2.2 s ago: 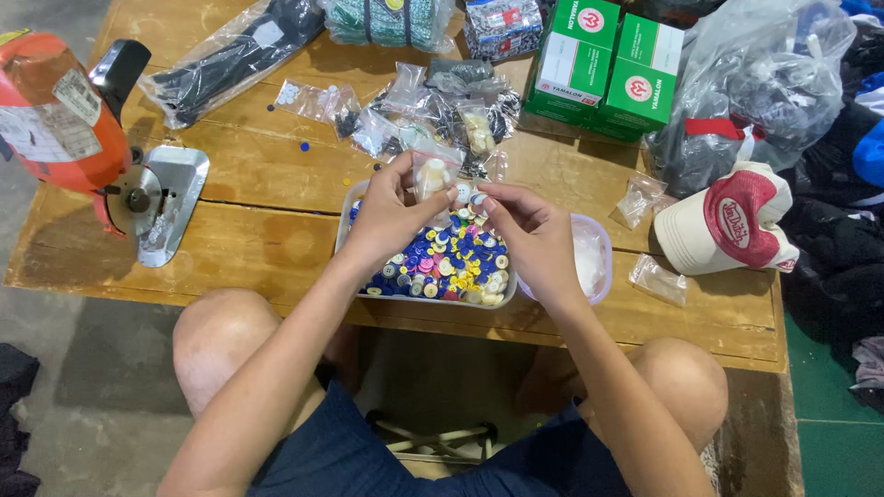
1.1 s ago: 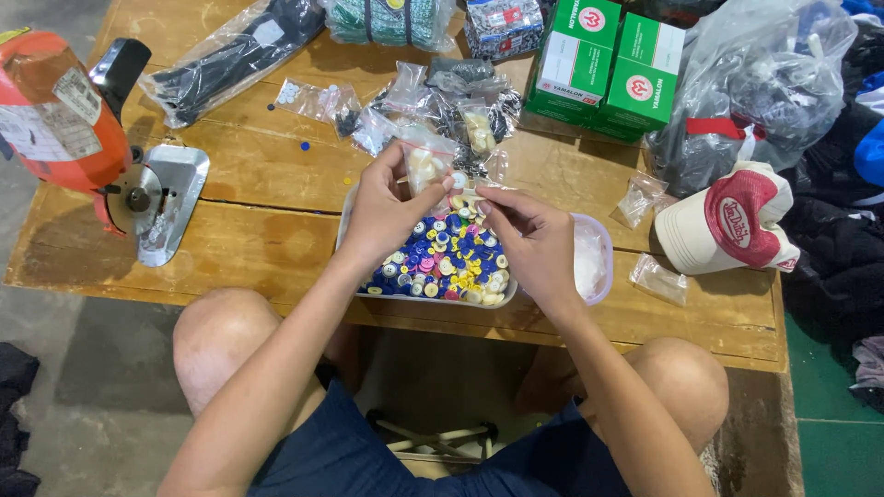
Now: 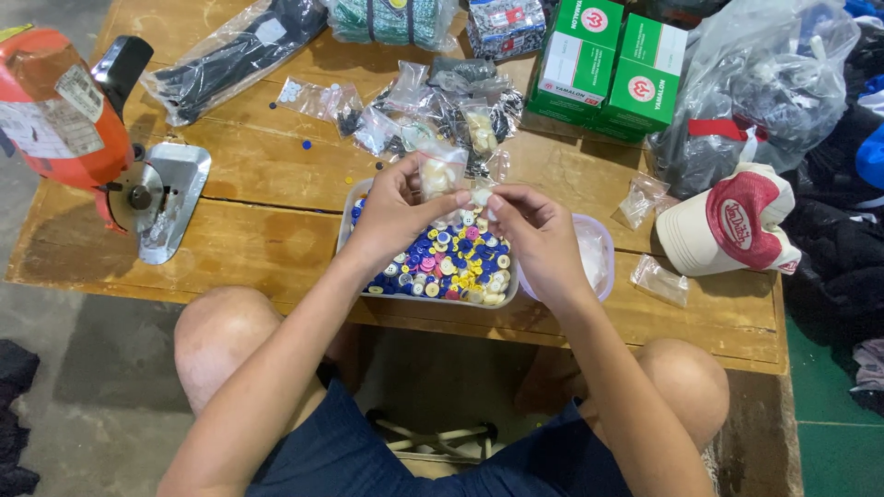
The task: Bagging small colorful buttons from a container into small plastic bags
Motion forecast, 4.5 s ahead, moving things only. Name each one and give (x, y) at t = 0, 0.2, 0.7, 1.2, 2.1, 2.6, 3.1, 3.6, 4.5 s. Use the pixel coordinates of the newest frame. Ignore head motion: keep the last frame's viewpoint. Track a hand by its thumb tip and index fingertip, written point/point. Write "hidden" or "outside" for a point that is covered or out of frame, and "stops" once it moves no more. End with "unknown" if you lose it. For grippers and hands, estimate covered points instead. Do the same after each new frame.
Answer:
small clear bag of cream buttons: (438, 173) (435, 169) (437, 175) (464, 206) (467, 211) (471, 219) (466, 214) (510, 157) (462, 138)
left hand: (465, 202)/(453, 172) (462, 196)/(448, 169) (470, 195)/(457, 170) (471, 223)/(477, 182) (479, 226)/(493, 199) (477, 195)/(494, 197) (471, 188)/(476, 184) (461, 210)/(455, 211) (467, 267)/(451, 243)
right hand: (492, 201)/(488, 189) (495, 197)/(490, 188) (496, 199)/(491, 189) (486, 202)/(485, 190) (484, 213)/(477, 176) (485, 201)/(493, 190) (491, 199)/(491, 188) (533, 146)/(539, 140) (504, 139)/(507, 127)

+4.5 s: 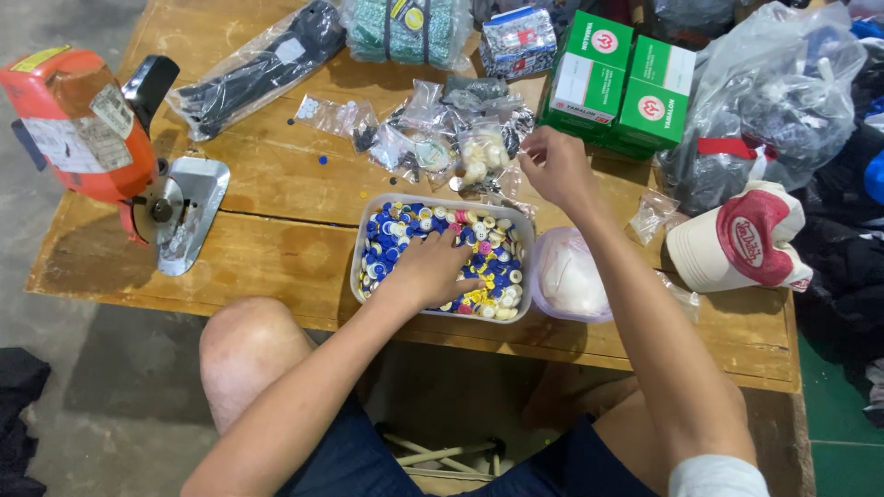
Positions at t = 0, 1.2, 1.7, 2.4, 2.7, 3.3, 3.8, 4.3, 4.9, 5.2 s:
small clear bag of cream buttons: (481, 156) (486, 167) (499, 171) stops
small clear zip bag: hidden hidden (563, 273) (540, 253) (519, 240) (520, 223) (508, 236) (511, 264) (479, 270) (479, 274)
left hand: (484, 283)/(467, 258) (493, 298)/(481, 255) (502, 279)/(491, 257) (540, 266)/(548, 241) (517, 244)/(518, 224) (504, 219)/(503, 204) (506, 230)/(512, 225) (511, 220)/(522, 239) (515, 242)/(517, 238) (513, 248)/(521, 252)
right hand: (520, 157)/(523, 146) (500, 173)/(516, 164) (559, 299)/(573, 279) (550, 252)/(551, 232) (537, 236)/(549, 220) (548, 214)/(550, 208) (521, 239)/(525, 231) (516, 242)/(515, 233) (511, 266)/(516, 259) (501, 266)/(496, 250)

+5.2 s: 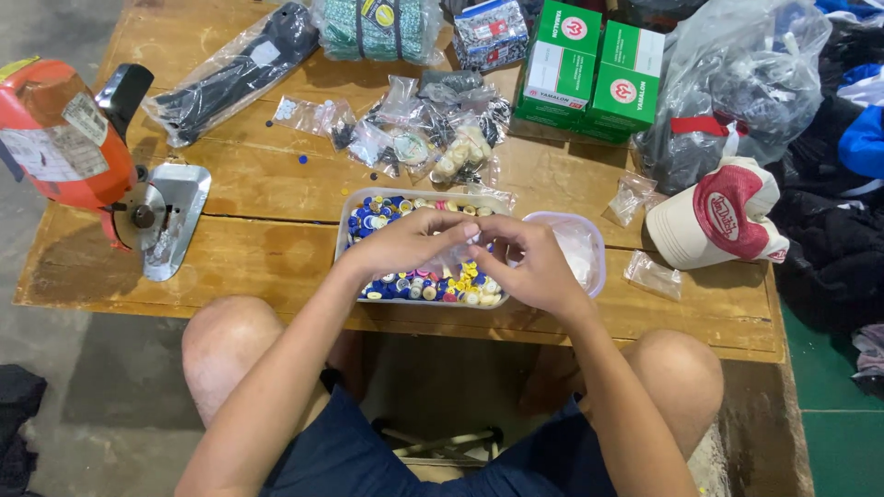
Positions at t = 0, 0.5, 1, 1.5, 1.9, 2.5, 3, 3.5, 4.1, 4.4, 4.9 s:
small clear zip bag: (452, 255) (483, 195) (483, 187) (470, 227) (433, 195) (435, 226) (445, 224) (432, 225) (411, 203) stops
left hand: (481, 227)/(492, 232) (452, 189)/(455, 182) (445, 178)/(455, 183) (479, 215)/(483, 223) (455, 203)/(437, 180) (443, 253)/(444, 221) (463, 243)/(463, 204) (442, 247)/(433, 217) (431, 216)/(413, 190) stops
right hand: (473, 246)/(466, 231) (515, 200)/(511, 186) (521, 200)/(516, 178) (477, 236)/(466, 225) (474, 245)/(466, 233) (459, 234)/(456, 226) (470, 231)/(457, 205) (476, 255)/(471, 244) (424, 260)/(422, 245) (415, 260)/(419, 244) (412, 246)/(421, 247)

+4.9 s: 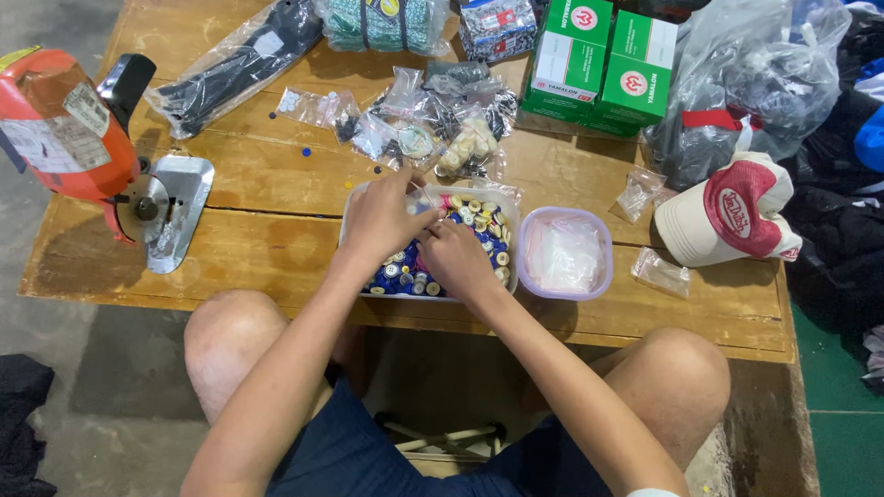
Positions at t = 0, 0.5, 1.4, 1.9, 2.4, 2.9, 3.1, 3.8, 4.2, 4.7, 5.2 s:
small clear zip bag: (421, 199) (422, 195) (420, 164) (406, 167) (412, 176) (454, 201) (456, 206) (460, 219) (463, 224) (399, 177) (412, 184)
left hand: (438, 215)/(423, 189) (436, 217)/(428, 183) (417, 147)/(428, 152) (389, 132)/(413, 146) (426, 161)/(428, 169) (472, 204)/(478, 185) (473, 222)/(480, 186) (484, 239)/(485, 208) (495, 244)/(494, 210) (370, 120)/(397, 131) (431, 194)/(422, 192)
right hand: (417, 241)/(426, 242) (464, 208)/(461, 200) (478, 239)/(466, 227) (419, 239)/(417, 210) (431, 222)/(427, 214) (491, 200)/(494, 183) (488, 207)/(487, 187) (486, 215)/(494, 208) (485, 221)/(478, 211) (457, 246)/(441, 230) (413, 257)/(409, 245)

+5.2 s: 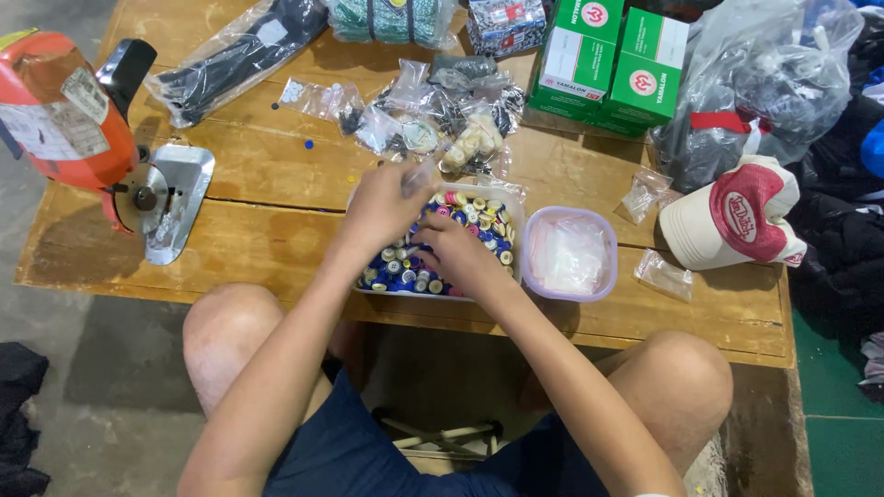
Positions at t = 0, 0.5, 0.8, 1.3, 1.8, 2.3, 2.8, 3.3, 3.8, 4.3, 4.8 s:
small clear zip bag: (418, 179) (412, 216) (448, 220) (452, 204) (461, 219) (465, 225) (454, 205) (443, 198) (446, 200) (455, 200) (459, 207)
few blue buttons: hidden hidden hidden hidden hidden hidden (480, 218) (476, 209) (485, 204) (495, 195) (495, 192)
left hand: (438, 191)/(429, 188) (416, 241)/(408, 230) (453, 225)/(446, 222) (462, 204)/(464, 199) (467, 238)/(459, 223) (464, 243)/(465, 228) (475, 216)/(478, 212) (478, 210)/(474, 203) (477, 211)/(477, 200) (478, 203)/(477, 193) (478, 213)/(483, 212)
right hand: (417, 254)/(413, 241) (470, 239)/(468, 222) (479, 237)/(472, 227) (487, 245)/(476, 228) (482, 255)/(476, 237) (490, 243)/(479, 234) (487, 223)/(482, 212) (477, 221)/(483, 205) (479, 215)/(484, 201) (490, 200)/(494, 190) (492, 199)/(495, 185)

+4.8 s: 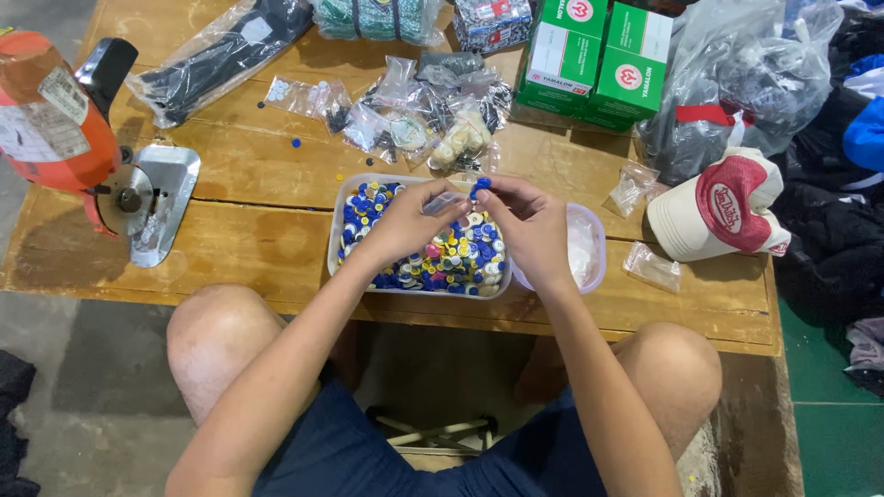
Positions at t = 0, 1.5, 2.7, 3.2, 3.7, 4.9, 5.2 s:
small clear zip bag: (445, 202) (455, 199) (448, 203) (448, 202) (465, 211) (426, 188) (421, 224)
few blue buttons: (481, 186) (497, 181) (465, 197) hidden hidden hidden hidden
left hand: (464, 208)/(469, 207) (482, 201)/(475, 185) (476, 229)/(466, 189) (475, 226)/(463, 184) (472, 228)/(483, 204) (438, 206)/(432, 182) (424, 235)/(417, 216)
right hand: (478, 194)/(480, 180) (494, 185)/(500, 173) (469, 202)/(464, 186) (476, 203)/(463, 190) (490, 194)/(488, 196) (489, 198)/(484, 184) (476, 235)/(466, 218)

